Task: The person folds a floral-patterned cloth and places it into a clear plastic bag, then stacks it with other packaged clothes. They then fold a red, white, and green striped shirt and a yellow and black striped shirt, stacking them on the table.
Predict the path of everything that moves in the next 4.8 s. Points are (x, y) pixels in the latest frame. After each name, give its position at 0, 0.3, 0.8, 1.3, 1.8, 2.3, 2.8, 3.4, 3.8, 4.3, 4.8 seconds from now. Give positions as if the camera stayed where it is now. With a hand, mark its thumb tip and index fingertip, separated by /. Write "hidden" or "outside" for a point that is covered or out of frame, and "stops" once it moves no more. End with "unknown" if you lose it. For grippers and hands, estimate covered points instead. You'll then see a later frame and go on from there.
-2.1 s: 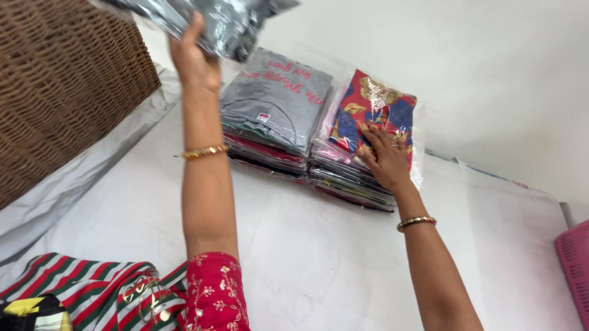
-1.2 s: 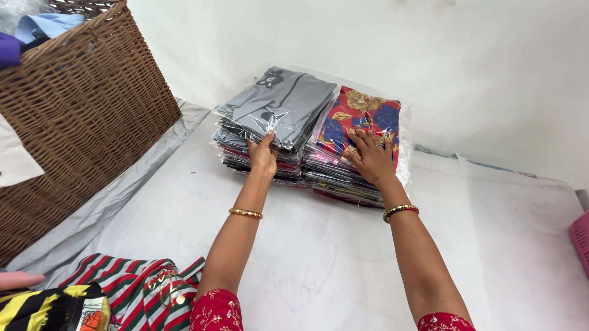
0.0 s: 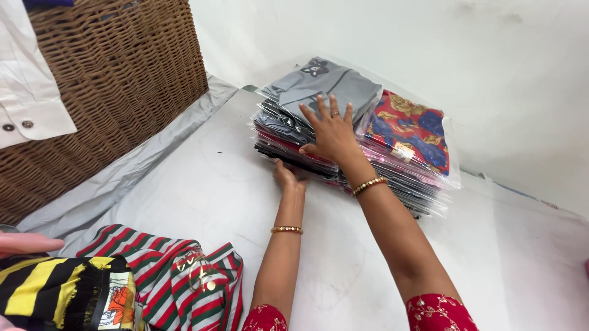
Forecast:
grey shirts in clear plastic bags: (322, 92) (324, 95) (323, 91) (316, 89) (277, 83) (242, 79) (236, 83) (248, 71) stops
stack of packaged dark T-shirts: (299, 143) (304, 142) (298, 137) (291, 136) (254, 128) (214, 118) (211, 117) (233, 114) stops
left hand: (276, 160)/(290, 153) (274, 146)/(290, 146) (271, 153)/(286, 141) (271, 150)/(289, 138) (233, 149)/(253, 136) (194, 133)/(212, 116) (194, 129)/(198, 141) (190, 114)/(166, 119) (401, 138)/(395, 117) (387, 140)/(371, 129) (375, 148)/(362, 149)
right hand: (300, 154)/(301, 103) (322, 150)/(313, 105) (325, 140)/(315, 103) (322, 140)/(306, 109) (292, 139)/(271, 106) (251, 118)/(225, 88) (249, 120)/(226, 89) (410, 141)/(418, 129) (482, 159)/(476, 158) (455, 168)/(460, 163) (446, 178)/(449, 184)

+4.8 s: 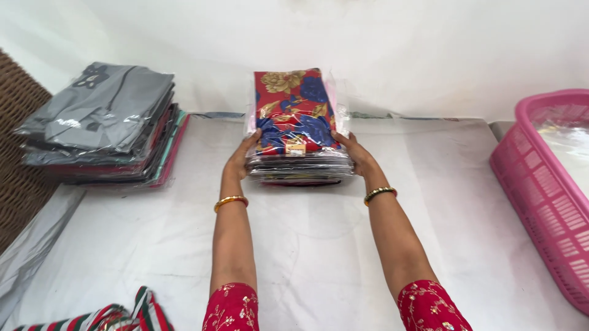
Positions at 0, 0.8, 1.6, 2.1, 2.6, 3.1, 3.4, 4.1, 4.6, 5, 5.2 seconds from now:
stack of packaged clothes with floral top: (296, 129) (215, 122) (184, 120) (180, 123) (179, 132) stops
red, white and green striped shirt: (110, 317) (110, 317) (110, 317) (110, 317) (110, 317) outside (194, 306) (332, 250) (352, 317) (352, 310) (358, 304)
yellow and black striped shirt: outside outside outside outside outside outside outside (232, 287) (214, 296) (203, 297) (177, 302)
left hand: (258, 132)/(256, 135) (179, 127)/(150, 96) (201, 115)/(186, 96) (188, 121)/(178, 102) (139, 198)/(129, 173) (110, 321)/(80, 287) (225, 266)/(218, 255) (291, 223)/(288, 213) (187, 243)/(180, 230) (268, 250)/(261, 246) (196, 249)/(187, 249)
right hand: (332, 133)/(347, 133) (250, 129)/(259, 128) (224, 130)/(229, 129) (239, 139)/(251, 132) (317, 233)/(312, 211) (356, 284)/(348, 255) (362, 282)/(355, 255) (404, 258)/(398, 251) (412, 296)/(398, 287) (422, 267)/(420, 257) (438, 259)/(439, 251)

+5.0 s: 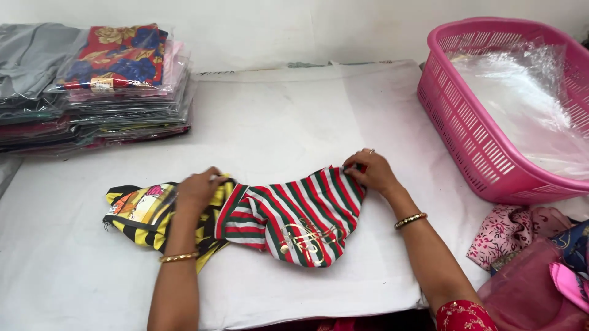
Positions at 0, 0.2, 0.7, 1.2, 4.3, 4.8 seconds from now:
red, white and green striped shirt: (299, 219) (302, 211) (321, 215) (316, 206) (306, 166) (306, 166)
yellow and black striped shirt: (166, 219) (144, 228) stops
left hand: (221, 177)/(216, 178) (156, 185)/(148, 188) (264, 220)/(257, 199) (239, 205)/(238, 198) (273, 326)/(288, 304) (252, 217)/(251, 196)
right hand: (348, 171)/(346, 164) (357, 160)/(356, 154) (376, 150)/(379, 148) (397, 147)/(403, 147) unknown

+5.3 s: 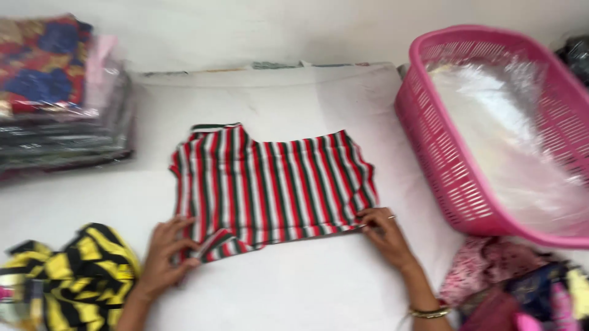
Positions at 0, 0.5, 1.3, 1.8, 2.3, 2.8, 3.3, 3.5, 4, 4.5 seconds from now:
red, white and green striped shirt: (271, 191) (264, 189) (264, 179) (264, 188) (268, 202) (271, 205) (273, 193) (270, 192) (266, 197) (265, 198)
left hand: (198, 264)/(195, 249) (189, 280)/(198, 252) (178, 215)/(173, 189) (163, 209)/(152, 176) (166, 247)/(172, 206) (167, 236)/(162, 195) (192, 145)/(173, 128) (190, 149)/(178, 143) (180, 148)/(173, 126) (174, 153)/(176, 143)
right hand: (363, 228)/(363, 223) (366, 219)/(367, 214) (368, 196)/(365, 192) (366, 201)/(364, 191) (368, 225)/(367, 213) (363, 217)/(367, 199) (335, 153)/(336, 138) (336, 151)/(338, 145) (341, 153)/(340, 147) (343, 162)/(341, 157)

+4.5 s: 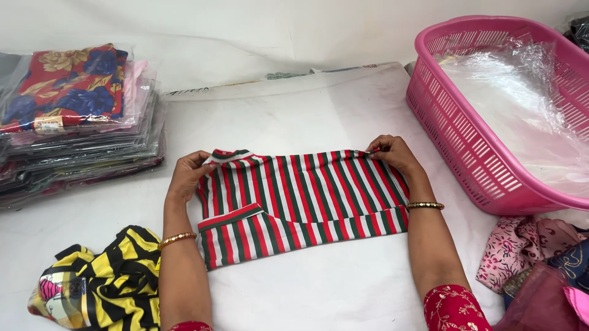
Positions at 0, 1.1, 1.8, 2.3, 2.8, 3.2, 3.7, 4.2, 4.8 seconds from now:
red, white and green striped shirt: (299, 202) (308, 206) (304, 208) (302, 211) (297, 205) (257, 217) (247, 220) (239, 215) (279, 209)
left hand: (214, 167)/(215, 157) (207, 189)/(197, 187) (322, 248)/(331, 219) (423, 263)/(416, 219) (385, 267)/(373, 212) (264, 280)/(242, 233) (203, 294)/(188, 261) (210, 245)/(178, 217) (223, 177)/(221, 165)
right hand: (371, 158)/(368, 154) (378, 158)/(383, 154) (381, 157)/(382, 142) (382, 156)/(378, 150) (364, 139)/(358, 145) (229, 151)/(242, 164) (190, 182)/(191, 180) (202, 184)/(205, 176) (319, 152)/(317, 143)

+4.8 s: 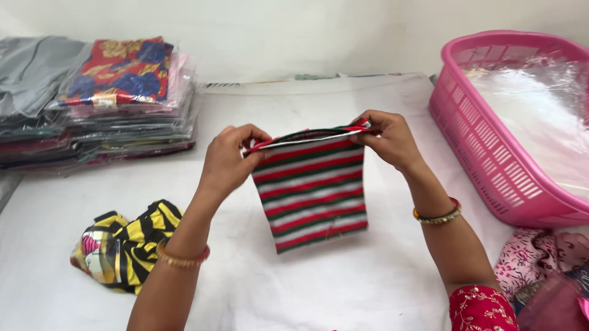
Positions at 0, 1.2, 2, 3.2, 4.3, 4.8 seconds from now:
red, white and green striped shirt: (313, 188) (316, 202) (315, 199) (313, 197) stops
left hand: (266, 154)/(265, 142) (274, 159)/(271, 150) (277, 155)/(266, 141) (265, 151)/(256, 134) (265, 153)/(259, 137) (275, 159)/(263, 143)
right hand: (354, 140)/(353, 131) (342, 151)/(340, 145) (336, 148)/(342, 137) (339, 144)/(344, 136) (336, 147)/(341, 135) (331, 165)/(334, 143)

